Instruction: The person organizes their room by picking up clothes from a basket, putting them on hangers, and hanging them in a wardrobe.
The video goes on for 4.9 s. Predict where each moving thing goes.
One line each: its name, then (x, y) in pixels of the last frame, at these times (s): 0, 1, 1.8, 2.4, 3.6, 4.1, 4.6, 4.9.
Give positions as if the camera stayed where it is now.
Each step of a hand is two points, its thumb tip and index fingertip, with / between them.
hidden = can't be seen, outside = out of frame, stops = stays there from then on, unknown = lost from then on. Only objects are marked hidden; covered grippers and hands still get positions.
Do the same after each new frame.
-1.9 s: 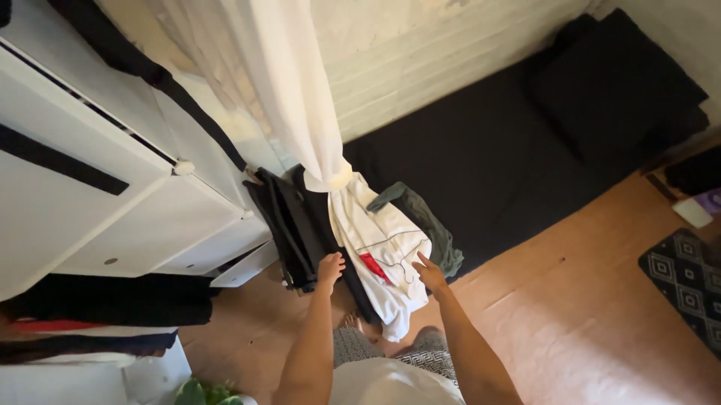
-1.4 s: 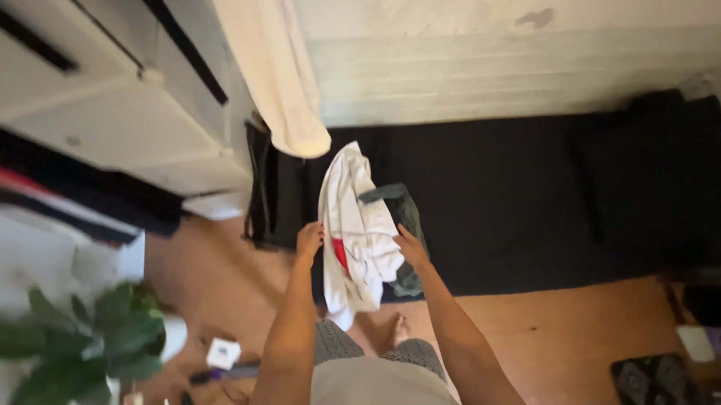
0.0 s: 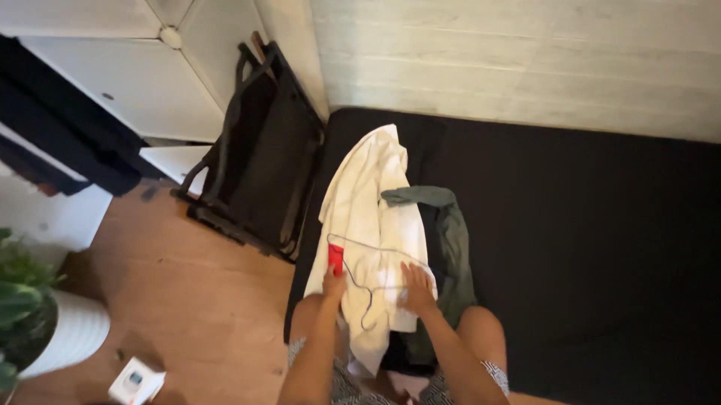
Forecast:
white jacket with green and red panels: (370, 236) (383, 269) (395, 275) (402, 286) (413, 273) (419, 271) (414, 239) (416, 204)
blue wire hanger: (370, 270) hidden (431, 240) (408, 236) hidden (488, 229) (514, 168) (684, 155)
left hand: (348, 264)/(336, 261) (406, 295)/(409, 291) (416, 261)/(416, 248) (414, 262)/(407, 237) (363, 215)/(367, 213) (368, 237)/(367, 225) (344, 182)/(342, 176) (302, 156)/(283, 181)
right hand: (398, 304)/(403, 262) (422, 272)/(430, 269) (425, 252)/(425, 250) (411, 281)/(411, 281) (474, 219)/(472, 219) (457, 241)/(489, 235) (525, 184)/(527, 194) (613, 158)/(614, 177)

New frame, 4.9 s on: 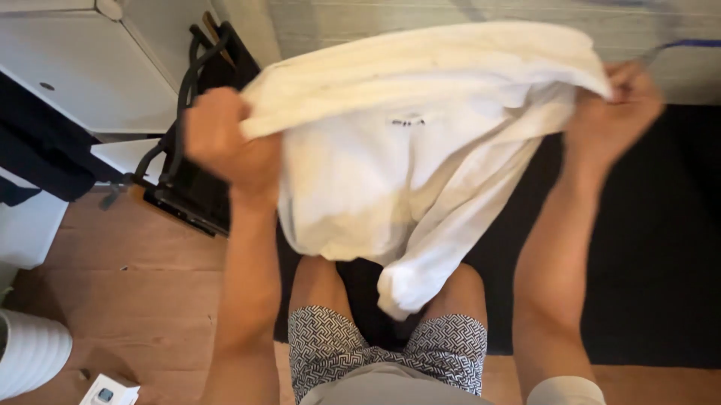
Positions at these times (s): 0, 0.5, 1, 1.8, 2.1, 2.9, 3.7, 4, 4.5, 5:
white jacket with green and red panels: (400, 146) (385, 220) (380, 226) (381, 225) (373, 224) (380, 212) (374, 219) (378, 223) (382, 217) (383, 229)
blue wire hanger: (665, 54) (491, 107) (429, 190) (413, 197) (404, 200) (484, 228) (431, 198) (405, 195) (407, 179) (404, 199)
left hand: (273, 91)/(254, 126) (330, 151)/(309, 138) (330, 147)/(332, 138) (345, 148)/(348, 139) (379, 173)/(382, 161) (318, 140)/(316, 133) (325, 155)/(330, 146) (368, 172)/(371, 161) (369, 167)/(361, 140) (366, 187)/(364, 174)
right hand: (591, 85)/(595, 102) (488, 133)/(505, 141) (445, 174)/(440, 157) (408, 178)/(397, 177) (388, 166)/(383, 172) (475, 201)/(463, 191) (440, 186)/(437, 191) (398, 178)/(399, 181) (397, 163)/(397, 177) (423, 169)/(415, 154)

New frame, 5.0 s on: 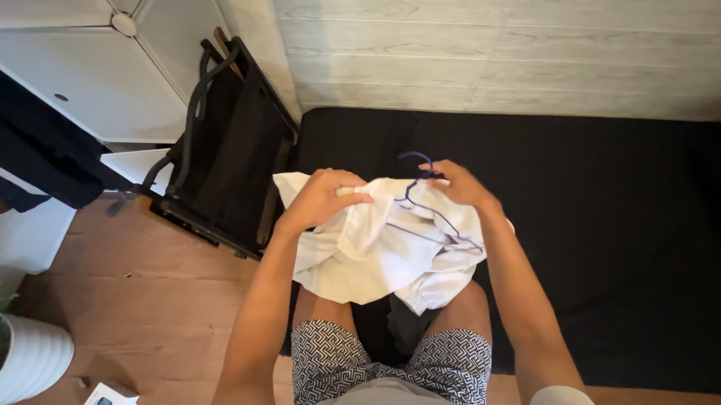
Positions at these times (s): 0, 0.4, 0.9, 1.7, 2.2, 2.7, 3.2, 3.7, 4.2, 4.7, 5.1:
white jacket with green and red panels: (389, 242) (389, 232) (401, 211) (398, 195) (410, 151) (403, 166) (394, 224) (388, 224) (390, 236) stops
blue wire hanger: (410, 211) (391, 195) (391, 132) (369, 92) (485, 75) (481, 95) (405, 133) (394, 155) stops
left hand: (372, 200)/(370, 187) (358, 195)/(357, 180) (368, 149)/(363, 144) (332, 107)/(333, 97) (477, 58)/outside (443, 49)/outside (390, 147)/(374, 120) (396, 270)/(385, 267) (397, 295)/(388, 297) (374, 276)/(373, 279) (400, 350)/(402, 320)
right hand: (429, 181)/(421, 167) (445, 164)/(451, 160) (460, 112)/(473, 113) (453, 82)/(484, 56) outside/(679, 22) (552, 7)/(571, 47) (434, 139)/(436, 131) (409, 240)/(406, 233) (404, 294)/(406, 293) (404, 318)/(402, 307) (393, 302)/(389, 293)

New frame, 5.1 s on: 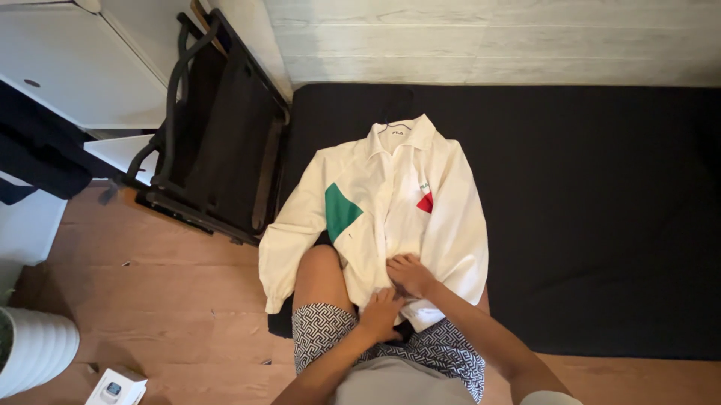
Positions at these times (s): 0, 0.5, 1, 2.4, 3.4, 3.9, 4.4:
white jacket with green and red panels: (385, 219) (387, 220) (383, 216) (382, 208) (378, 202) stops
left hand: (400, 328)/(402, 299) (373, 288)/(381, 276) (355, 258)/(359, 252) (358, 230)/(348, 240) (395, 238)/(373, 221) stops
right hand: (392, 282)/(388, 272) (396, 273)/(390, 275) (405, 261)/(404, 257) (418, 236)/(411, 233) (392, 254)/(391, 254) (395, 256)/(393, 255) (392, 261)/(389, 260)

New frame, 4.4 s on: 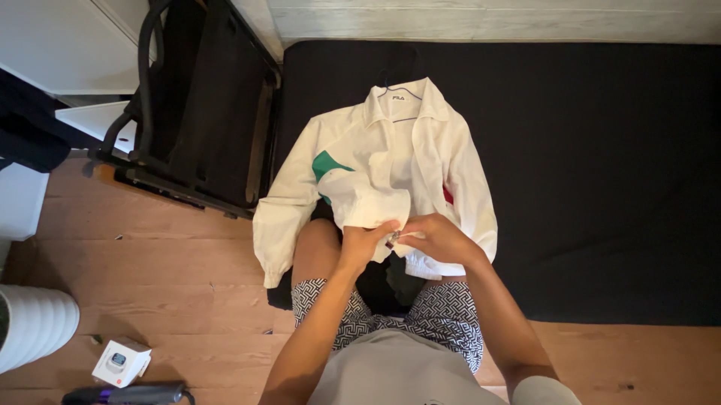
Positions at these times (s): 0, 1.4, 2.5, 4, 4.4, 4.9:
white jacket with green and red panels: (385, 180) (384, 180) (385, 185) (384, 190) (384, 188) (383, 197)
left hand: (403, 222)/(377, 201) (392, 217)/(386, 230) (385, 223)/(380, 233) (397, 278)/(389, 291) (398, 234)/(384, 233) (397, 239)/(385, 250)
right hand: (401, 243)/(398, 241) (400, 221)/(398, 214) (390, 226)/(389, 221) (428, 175)/(433, 173) (398, 211)/(398, 205) (400, 195)/(400, 189)

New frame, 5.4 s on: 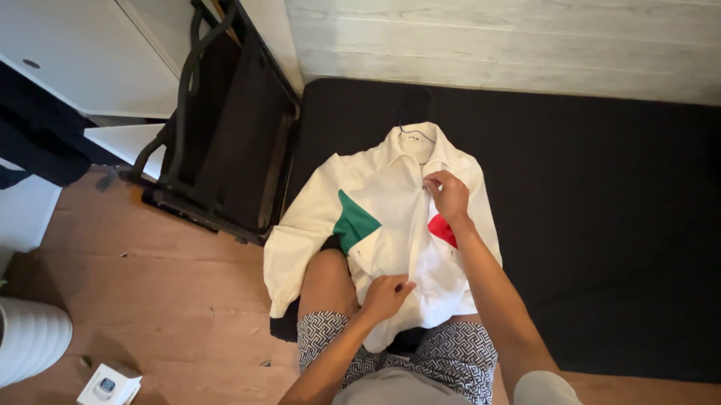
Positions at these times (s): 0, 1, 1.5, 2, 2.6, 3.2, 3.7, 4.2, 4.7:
white jacket with green and red panels: (397, 231) (390, 218) (393, 223) (396, 211) (418, 231) (419, 262) (405, 254) hidden hidden
blue wire hanger: (407, 137) (407, 137) (403, 138) (406, 129) (445, 135) (449, 147) (434, 131) hidden hidden
left hand: (412, 285)/(400, 295) (373, 219)/(372, 225) (379, 159)/(376, 163) (370, 145)/(367, 131) (385, 142)/(382, 138) (374, 160)/(369, 158) (332, 161)/(322, 141) unknown
right hand: (423, 184)/(424, 181) (413, 141)/(413, 138) (412, 147)/(417, 132) (419, 125)/(419, 123) (501, 128)/(497, 130) (515, 180)/(525, 162) (535, 179)/(528, 145) unknown

